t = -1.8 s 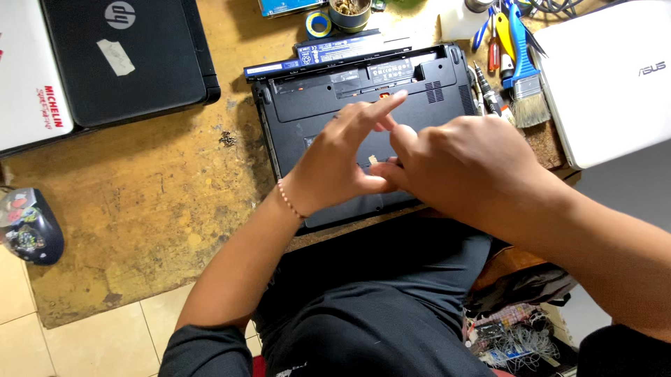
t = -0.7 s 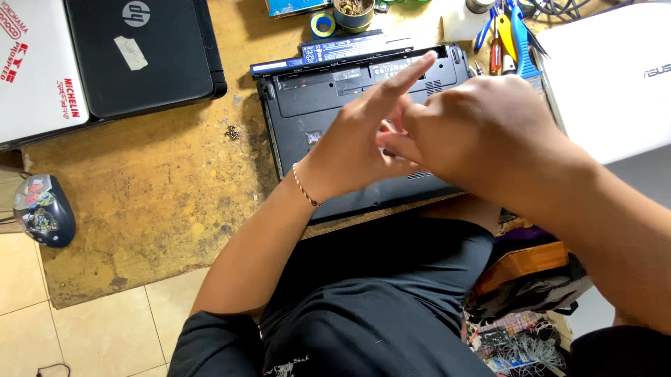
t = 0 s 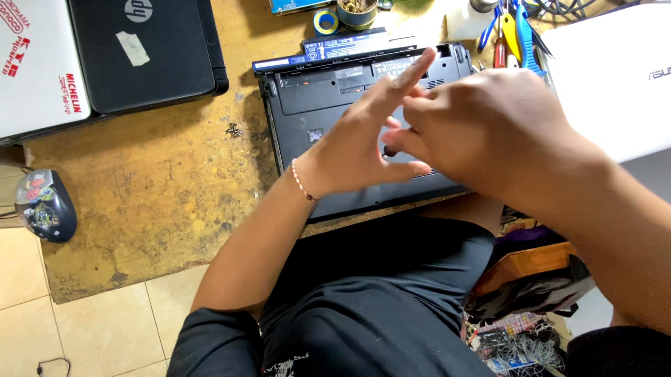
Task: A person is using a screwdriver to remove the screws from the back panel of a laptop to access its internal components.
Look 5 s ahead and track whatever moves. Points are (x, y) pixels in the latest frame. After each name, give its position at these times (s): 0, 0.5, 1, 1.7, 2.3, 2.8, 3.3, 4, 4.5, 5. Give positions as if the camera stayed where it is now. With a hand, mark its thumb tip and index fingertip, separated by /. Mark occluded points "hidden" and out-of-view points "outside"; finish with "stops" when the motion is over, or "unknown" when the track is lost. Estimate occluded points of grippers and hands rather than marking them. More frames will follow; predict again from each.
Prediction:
red and black screwdriver: (390, 150) (393, 145) (403, 135) (399, 142) (395, 150) (379, 82) (367, 73) (366, 75) (365, 76) (361, 92)
left hand: (431, 171)/(421, 62) (419, 153)/(415, 68) (410, 148)/(401, 61) (419, 154)/(415, 76) (293, 109)/(298, 71) (218, 136)/(223, 135) (237, 137)/(240, 144) (232, 134)/(233, 138) (267, 114)/(262, 119) (303, 106)/(294, 98)
right hand: (394, 132)/(432, 135) (388, 127)/(438, 123) (417, 147)/(401, 127) (398, 129)/(456, 130) (390, 156)/(414, 143) (383, 84)/(391, 68) (372, 74)/(376, 70) (371, 75)/(375, 72) (371, 75)/(376, 74) (362, 88)/(371, 80)

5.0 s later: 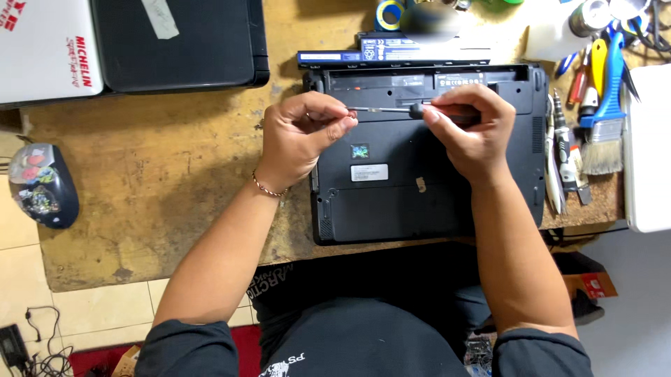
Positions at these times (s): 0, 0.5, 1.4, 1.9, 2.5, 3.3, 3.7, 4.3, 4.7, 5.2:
red and black screwdriver: (418, 111) (421, 113) (429, 118) (373, 190) (355, 195) (332, 214) (326, 218) (335, 203) (333, 208) (333, 210)
tiny screw: (349, 109) (347, 112) (330, 168) (321, 199) hidden hidden hidden hidden hidden hidden
left hand: (354, 123)/(346, 112) (346, 119)/(336, 110) (314, 127)/(324, 112) (326, 184)/(323, 169) (327, 203)/(348, 177) (347, 237)/(339, 147) (355, 245)/(349, 129) (365, 226)/(365, 149) (357, 219)/(365, 142) (335, 210)/(377, 141)
right hand: (421, 107)/(432, 99) (426, 109)/(438, 102) (435, 119)/(451, 112) (376, 184)/(396, 189) (365, 211)/(375, 186) (338, 231)/(362, 188) (344, 235)/(341, 208) (334, 203)/(362, 189) (325, 197)/(387, 184) (352, 206)/(336, 189)

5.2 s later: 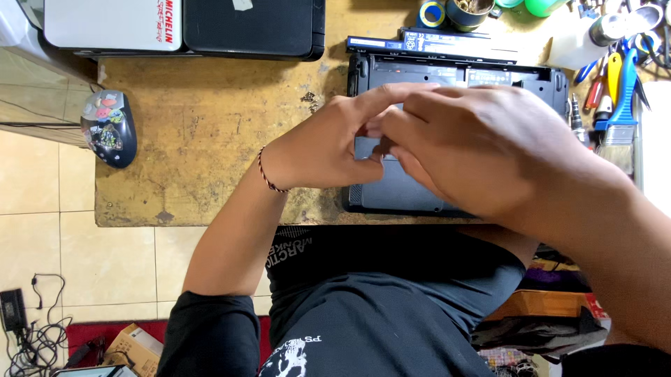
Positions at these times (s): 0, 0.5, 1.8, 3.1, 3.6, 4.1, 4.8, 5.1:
red and black screwdriver: (384, 153) (383, 156) (379, 158) (419, 122) (419, 123) (420, 126) (402, 156) (388, 156)
tiny screw: hidden hidden hidden (359, 116) (359, 119) (357, 123) (350, 163) (344, 165)
left hand: (381, 159)/(431, 92) (408, 182)/(428, 98) (312, 99)/(321, 85) (355, 121)/(356, 117) (355, 123)/(356, 122) (355, 128)/(358, 124) (348, 147)/(347, 149) (347, 167)/(349, 165)
right hand: (403, 147)/(392, 131) (387, 140)/(426, 142) (387, 164)/(403, 158) (421, 122)/(432, 114) (421, 123)/(432, 114) (423, 125)/(436, 117) (407, 157)/(413, 152) (390, 159)/(403, 153)

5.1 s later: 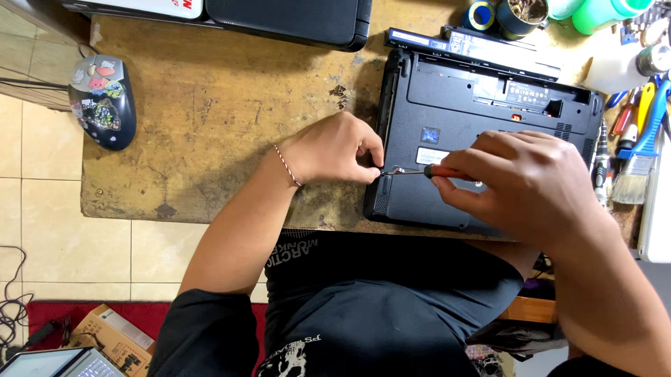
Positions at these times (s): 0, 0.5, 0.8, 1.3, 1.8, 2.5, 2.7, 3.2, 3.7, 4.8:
red and black screwdriver: (432, 171) (427, 175) (422, 177) (416, 182) (399, 168) (396, 174) (398, 175) (397, 176) (395, 176) hidden
left hand: (375, 172)/(376, 170) (379, 186)/(398, 142) (414, 194)/(442, 121) (436, 201)/(456, 110) (426, 195)/(451, 128) (406, 184)/(399, 174) (438, 200)/(421, 171) (428, 196)/(385, 175) (414, 192)/(402, 187) (330, 96)/(344, 72)
right hand: (435, 174)/(450, 170) (425, 180)/(422, 188) (419, 190)/(405, 149) (436, 192)/(432, 175) (400, 170)/(428, 178) (410, 195)/(439, 177) (402, 196)/(441, 184) (410, 198)/(436, 173) (410, 191)/(447, 182) (402, 178)/(425, 177)

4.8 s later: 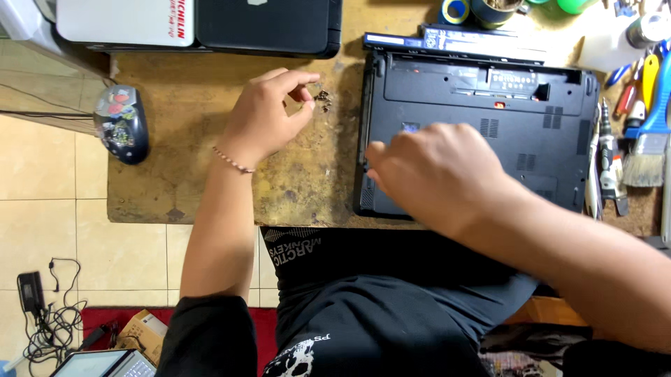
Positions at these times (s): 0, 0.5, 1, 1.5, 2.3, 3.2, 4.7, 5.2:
red and black screwdriver: hidden (449, 116) (510, 74) (519, 82) (529, 92) (536, 79) (530, 113) (520, 114)
tiny screw: hidden hidden hidden hidden hidden (479, 51) (469, 109) (468, 114)
left hand: (308, 100)/(319, 77) (325, 111)/(327, 110) (336, 102)/(341, 102) (450, 72)/(453, 69) (311, 102)/(318, 90) (472, 60)/(477, 50) (460, 100)/(473, 97) (453, 99)/(472, 100)
right hand: (373, 168)/(397, 166) (461, 124)/(468, 110) (519, 72)/(533, 70) (524, 80)/(549, 78) (542, 89)/(558, 89) (547, 74)/(564, 74) (536, 115)/(568, 111) (526, 113)/(553, 111)

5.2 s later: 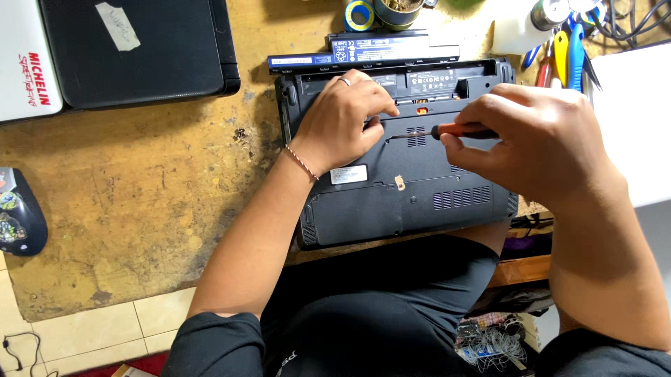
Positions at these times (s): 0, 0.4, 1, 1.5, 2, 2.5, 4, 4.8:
red and black screwdriver: (438, 132) (431, 133) (422, 134) (417, 142) (419, 141) hidden (423, 146) (423, 141)
left hand: (375, 118)/(393, 117) (375, 121)/(393, 120) (386, 128)/(382, 141) (376, 132)/(387, 138) (411, 164)/(422, 97) (369, 139)/(374, 121) (462, 153)/(473, 50) (438, 147)/(457, 40)
right hand: (444, 130)/(468, 126) (434, 129)/(458, 129) (426, 130)/(451, 127) (430, 138)/(464, 130) (412, 136)/(451, 103) (427, 148)/(402, 139) (411, 127)/(473, 124) (414, 130)/(455, 91)

